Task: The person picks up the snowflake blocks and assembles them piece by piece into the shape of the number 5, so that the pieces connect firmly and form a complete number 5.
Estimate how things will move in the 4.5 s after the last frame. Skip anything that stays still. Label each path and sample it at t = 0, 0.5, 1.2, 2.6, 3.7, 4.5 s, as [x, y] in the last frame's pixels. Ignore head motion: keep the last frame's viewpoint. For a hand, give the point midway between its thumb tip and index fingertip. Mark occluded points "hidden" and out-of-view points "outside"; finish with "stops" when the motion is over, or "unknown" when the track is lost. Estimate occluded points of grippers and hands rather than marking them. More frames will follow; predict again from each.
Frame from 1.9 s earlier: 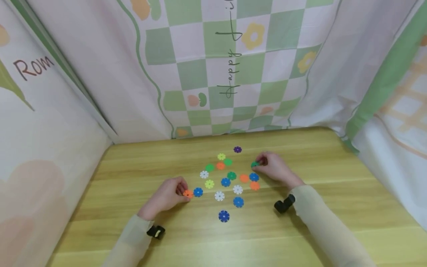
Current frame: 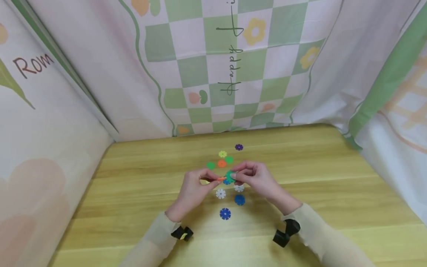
dark green snowflake block: [230, 176] [229, 179] [237, 178] [240, 180] [239, 181] [241, 184]
orange snowflake block: [221, 179] [223, 182] [228, 179] [230, 180] [231, 185] [231, 185]
blue snowflake block: [199, 189] [199, 189] [199, 189] [220, 184] [222, 188] [223, 190]
left hand: [229, 181] [231, 183] [220, 182] [227, 182] [230, 183] [233, 185]
right hand: [242, 174] [241, 177] [243, 181] [245, 182] [242, 183] [242, 187]

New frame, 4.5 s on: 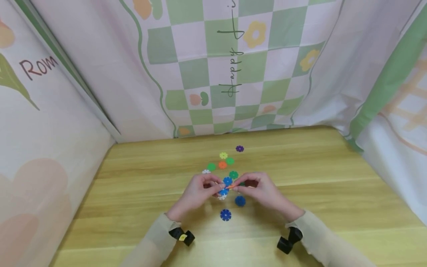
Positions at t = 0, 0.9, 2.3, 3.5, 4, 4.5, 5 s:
dark green snowflake block: [242, 185] [248, 183] [249, 179] [250, 185] stops
orange snowflake block: [232, 186] [237, 185] [238, 180] [242, 186] stops
blue snowflake block: [223, 191] [228, 188] [230, 182] [233, 187] [234, 188] [233, 186] [233, 190]
light green snowflake block: [212, 167] [212, 167] [221, 184] [225, 187] stops
left hand: [233, 186] [220, 166] [229, 185] [232, 189] [233, 189] [233, 188] [234, 192]

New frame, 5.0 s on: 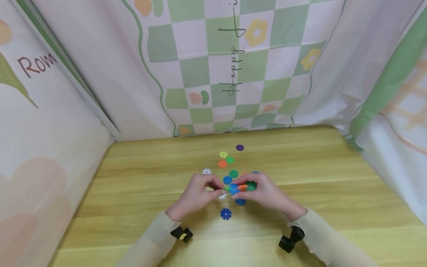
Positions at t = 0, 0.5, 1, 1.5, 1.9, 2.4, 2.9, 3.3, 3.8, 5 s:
dark green snowflake block: [252, 187] [256, 183] stops
orange snowflake block: [243, 188] [247, 183] stops
blue snowflake block: [234, 189] [239, 183] [241, 183] [241, 183] [242, 182] [242, 181] [240, 182] [240, 182] [242, 183] hidden
light green snowflake block: [227, 188] [230, 183] [232, 183] stops
white snowflake block: [207, 171] [207, 171] [207, 171] [205, 172] [209, 174] [218, 181] [222, 181] [223, 183] [224, 184] [225, 185]
left hand: [234, 191] [225, 178] [218, 170] [216, 173] [219, 174] [229, 179] [231, 179] [231, 179] [232, 180] [234, 182]
right hand: [242, 191] [247, 185] [249, 184] [248, 185] [250, 184] [250, 183] [248, 184] stops

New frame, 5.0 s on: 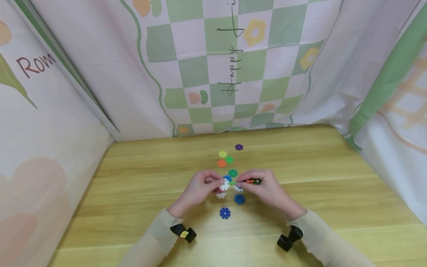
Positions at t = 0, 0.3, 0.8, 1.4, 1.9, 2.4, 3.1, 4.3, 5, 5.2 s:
dark green snowflake block: [257, 182] [256, 182] [255, 181] [255, 190] [254, 197] [258, 195] [259, 195] [255, 203] [251, 205] [249, 206]
orange snowflake block: [250, 182] [250, 182] [248, 181] [249, 187] [250, 193] [254, 189] [256, 189] [250, 195] [247, 197] [246, 197]
white snowflake block: [224, 185] [224, 185] [224, 184] [228, 182] [232, 176] [238, 170] [241, 169] [236, 173] [234, 175] [233, 174]
yellow snowflake block: [211, 181] [211, 181] [211, 181] [211, 181] [211, 181] [211, 181] [210, 181] [226, 176] stops
left hand: [233, 181] [232, 181] [233, 179] [236, 177] [236, 174] [222, 180] [221, 182] [234, 178] stops
right hand: [246, 184] [245, 184] [244, 183] [241, 183] [243, 178] [249, 173] [251, 172] [246, 176] [243, 176] [245, 173]

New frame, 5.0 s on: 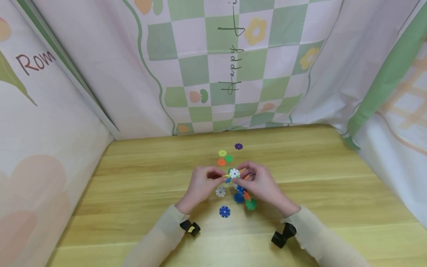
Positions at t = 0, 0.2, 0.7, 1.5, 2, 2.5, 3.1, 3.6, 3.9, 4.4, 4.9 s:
dark green snowflake block: [251, 204] [249, 205] [244, 210] [240, 210] [245, 208] [245, 209] [246, 208] [246, 210] [245, 211] stops
orange snowflake block: [247, 196] [245, 196] [242, 201] [239, 200] [244, 198] [244, 199] [244, 199] [245, 200] [244, 201] stops
light green snowflake block: hidden [238, 179] [237, 183] [237, 183] [242, 181] [242, 182] [243, 182] [244, 183] [242, 184] [240, 185] [240, 188]
white snowflake block: [221, 192] [221, 192] [221, 192] [221, 192] [221, 192] [219, 192] [219, 183] [223, 177] stops
left hand: [236, 177] [235, 177] [235, 178] [235, 178] [232, 188] [231, 191] [230, 184] [230, 176] stops
right hand: [243, 175] [245, 172] [246, 175] [246, 174] [252, 172] [251, 172] [253, 172] [253, 173] [251, 174] [249, 174] [245, 179]

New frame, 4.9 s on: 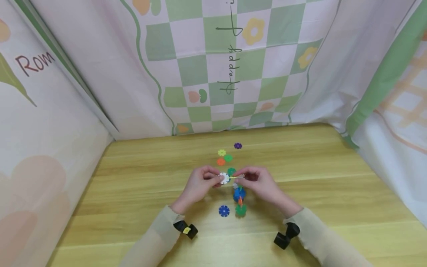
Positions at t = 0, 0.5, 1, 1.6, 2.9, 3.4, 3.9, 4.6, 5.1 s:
dark green snowflake block: [241, 211] [243, 212] [244, 214] [246, 213] [249, 213] [251, 213] [251, 213] [251, 215] [256, 212]
orange snowflake block: [240, 202] [242, 204] [243, 205] [246, 204] [249, 204] [251, 203] [252, 204] [250, 206] [254, 203]
blue snowflake block: [240, 193] [241, 194] [242, 196] [245, 194] [249, 195] stops
light green snowflake block: [240, 187] [240, 188] [242, 189] [247, 188] [250, 188] [251, 188] [252, 188] [250, 189] hidden
white snowflake block: [240, 177] hidden hidden hidden hidden hidden hidden hidden [250, 179]
yellow snowflake block: [233, 178] [232, 178] [233, 180] [238, 177] [240, 176] [242, 177] stops
white snowflake block: [224, 178] [224, 179] [227, 181] [231, 177] [233, 177] [235, 177] stops
orange snowflake block: [221, 162] [221, 162] [221, 162] [221, 162] [219, 161] [216, 168] [219, 172] [224, 179] [226, 180]
left hand: [231, 176] [231, 178] [233, 179] [229, 158] [228, 161] [224, 167] [227, 173] [232, 180] [234, 182]
right hand: [244, 178] [243, 180] [243, 181] [248, 179] [252, 178] [253, 178] [254, 179] [251, 180] [247, 179]

